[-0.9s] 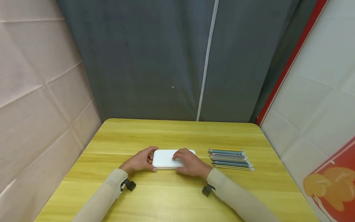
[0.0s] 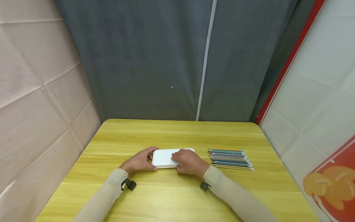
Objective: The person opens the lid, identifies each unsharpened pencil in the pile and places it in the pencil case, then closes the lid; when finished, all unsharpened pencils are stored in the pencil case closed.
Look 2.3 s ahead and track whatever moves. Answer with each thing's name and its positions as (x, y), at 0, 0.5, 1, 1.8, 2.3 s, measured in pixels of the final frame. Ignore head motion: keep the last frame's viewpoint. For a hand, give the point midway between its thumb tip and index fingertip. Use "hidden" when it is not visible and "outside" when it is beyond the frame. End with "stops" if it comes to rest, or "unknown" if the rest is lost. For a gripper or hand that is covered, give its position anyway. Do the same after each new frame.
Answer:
right hand: (174, 164) (174, 163) (173, 160) (175, 159) (176, 155)

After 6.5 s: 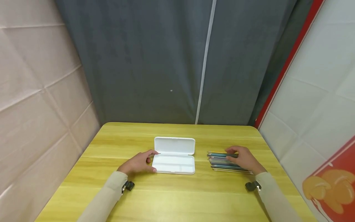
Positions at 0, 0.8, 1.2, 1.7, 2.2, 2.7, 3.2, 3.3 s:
right hand: (226, 156) (233, 160) (232, 160) (232, 160) (232, 160) (232, 159) (229, 157) (228, 156)

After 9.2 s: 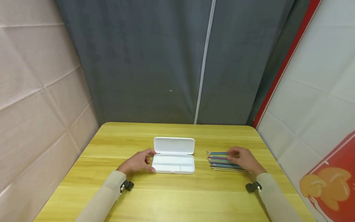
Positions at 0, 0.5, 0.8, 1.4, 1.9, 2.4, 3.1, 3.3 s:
red unsharpened pencil: (227, 158) (227, 158) (227, 159) (227, 159) (226, 159) (224, 157) (213, 154) (210, 154)
right hand: (228, 156) (230, 159) (230, 159) (229, 161) (229, 161) (227, 159) (217, 157) (213, 156)

